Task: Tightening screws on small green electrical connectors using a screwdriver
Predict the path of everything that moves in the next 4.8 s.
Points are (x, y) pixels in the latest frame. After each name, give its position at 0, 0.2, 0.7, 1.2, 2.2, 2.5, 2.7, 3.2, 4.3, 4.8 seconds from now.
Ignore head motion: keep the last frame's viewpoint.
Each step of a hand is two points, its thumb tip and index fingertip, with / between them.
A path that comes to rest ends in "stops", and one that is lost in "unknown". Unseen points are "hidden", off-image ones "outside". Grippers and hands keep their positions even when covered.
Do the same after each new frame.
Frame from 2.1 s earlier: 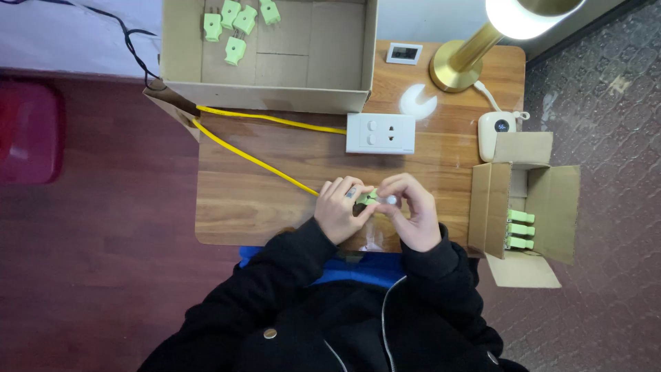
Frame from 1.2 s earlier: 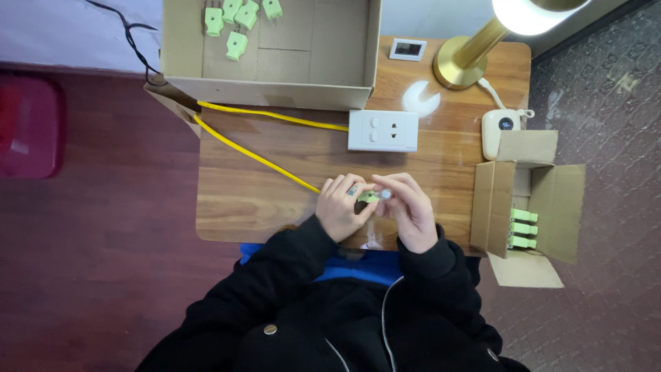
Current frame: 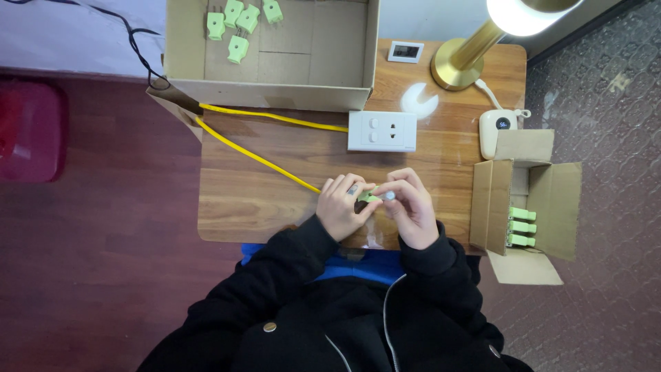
clear-handled screwdriver: (384, 195) (383, 193) (385, 194) (380, 196) (384, 196) (400, 200) (436, 188) (437, 167) stops
right hand: (388, 198)/(378, 193) (393, 198)/(372, 181) (388, 195)/(379, 193) (383, 195)/(379, 192) (375, 197)/(373, 184) (396, 201)/(397, 189) (436, 193)/(445, 192) (442, 187)/(446, 179) (380, 205)/(383, 186) (375, 206)/(377, 191)

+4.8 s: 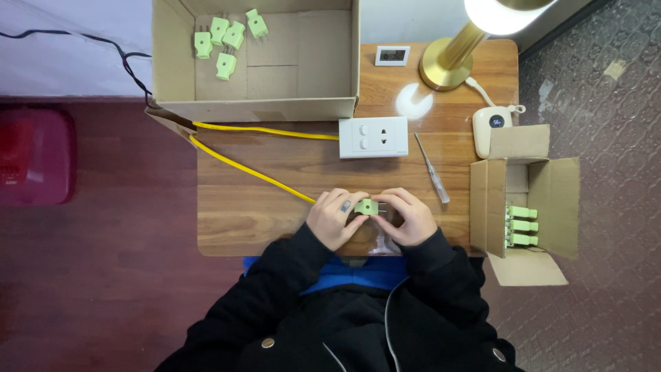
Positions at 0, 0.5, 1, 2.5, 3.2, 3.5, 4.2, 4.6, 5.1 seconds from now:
green plug cover: (367, 207) (366, 207) (383, 183) (392, 178) stops
metal plug prong: (382, 204) (381, 205) (377, 202) (378, 200) (378, 201) (385, 191) stops
left hand: (365, 215)/(367, 195) (349, 208)/(347, 207) stops
right hand: (371, 214)/(371, 198) (372, 216)/(373, 199) (385, 194)/(392, 177) (393, 186)/(392, 178) (381, 200)/(381, 201) (390, 194)/(389, 194) (380, 204)/(383, 200) (379, 212)/(382, 208) (384, 206)/(385, 204)

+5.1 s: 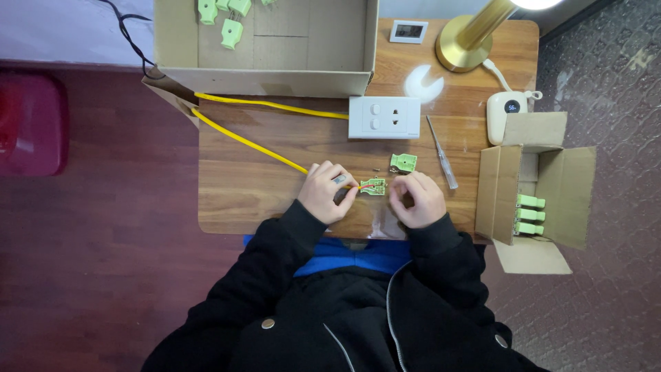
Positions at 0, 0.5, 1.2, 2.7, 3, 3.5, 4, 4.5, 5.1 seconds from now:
yellow cable: (268, 152) (269, 153) (271, 152) (287, 143) stops
metal plug prong: (386, 187) (390, 177) (391, 172) (391, 172) (391, 174) (392, 177) (388, 188) stops
left hand: (357, 190)/(353, 189) (356, 191)/(353, 190) (351, 193)/(356, 188) (363, 195)/(363, 184) (372, 197)/(371, 179) stops
right hand: (392, 188)/(393, 187) (396, 182)/(396, 182) (381, 194)/(383, 179) (380, 196)/(381, 180) (388, 190)/(388, 174) (396, 182)/(397, 181) (386, 189)/(389, 189) (381, 195)/(382, 192) (398, 180)/(393, 172)

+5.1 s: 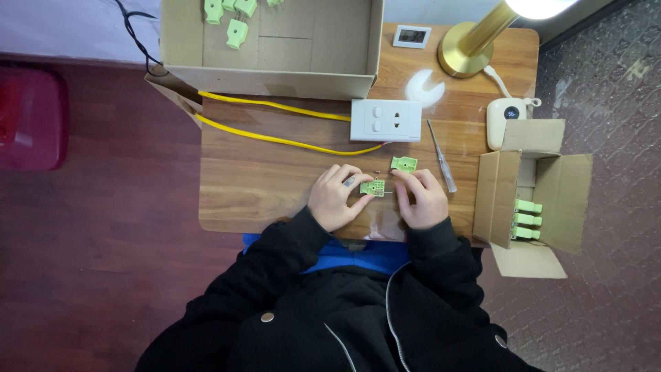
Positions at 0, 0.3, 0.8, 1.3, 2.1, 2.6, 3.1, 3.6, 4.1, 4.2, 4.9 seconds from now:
green plug cover: (405, 163) (405, 163) (405, 163) (405, 163) (405, 163) (402, 165) (402, 160) (400, 174) (399, 172) (400, 173) (374, 188)
metal plug prong: (395, 172) (392, 177) (393, 178) (386, 184) (383, 183) (387, 185) (387, 185) (389, 185) (389, 185) (388, 185) hidden
right hand: (398, 182)/(393, 173) (400, 181)/(394, 176) (399, 179)/(400, 178) (389, 183)/(390, 185) (382, 191)/(383, 185) (401, 172)/(404, 161) (405, 166)/(406, 159) (406, 174)/(406, 166) (399, 181)/(409, 166) (399, 181)/(409, 166) (378, 196)/(380, 180)

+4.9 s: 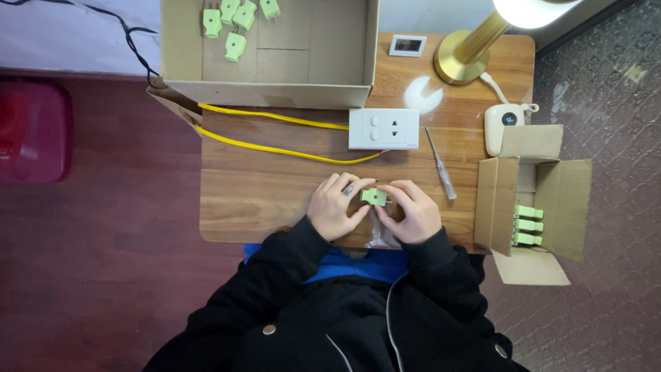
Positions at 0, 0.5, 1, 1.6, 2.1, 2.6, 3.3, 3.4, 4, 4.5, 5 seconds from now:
left hand: (368, 208)/(373, 182) (369, 207)/(373, 183) (368, 207)/(373, 185) (372, 209)/(374, 197) (372, 210)/(368, 209) (365, 195)/(370, 193) (356, 193)/(354, 192) (357, 192)/(354, 191) (375, 201)/(369, 198) (374, 209)/(373, 195) (372, 210)/(375, 196)
right hand: (378, 204)/(379, 188) (378, 205)/(378, 190) (379, 206)/(380, 190) (381, 209)/(380, 198) (382, 210)/(382, 204) (378, 210)/(381, 195) (379, 205)/(381, 191) stops

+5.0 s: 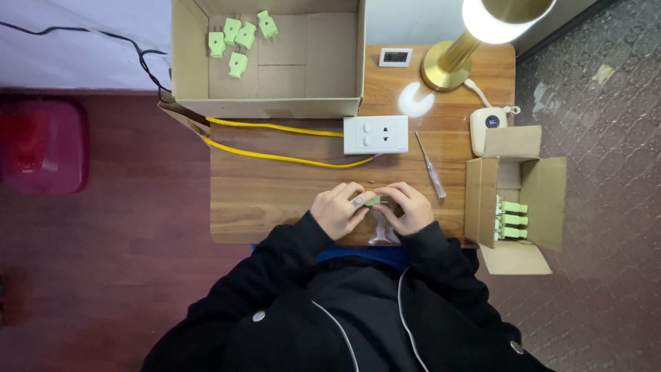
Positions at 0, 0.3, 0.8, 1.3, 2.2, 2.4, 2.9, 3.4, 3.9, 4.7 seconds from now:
green plug base: (373, 202) (372, 200) (372, 201) (371, 180) (364, 170) stops
green plug cover: (373, 199) (372, 198) (372, 198) (371, 179) (364, 169) stops
metal plug prong: hidden hidden hidden (377, 169) (365, 157) stops
metal plug prong: (384, 203) (384, 202) (384, 203) (383, 171) (372, 158) stops
left hand: (366, 210)/(368, 197) (363, 207)/(365, 199) (364, 204)/(369, 199) (363, 186)/(366, 173) stops
right hand: (374, 204)/(375, 191) (374, 205)/(376, 191) (375, 206)/(376, 192) (386, 185)/(384, 179) (378, 179)/(380, 179) (375, 176)/(377, 177) (369, 177)/(375, 179) (367, 176)/(377, 176) (370, 176)/(376, 175) (432, 182)/(442, 177)

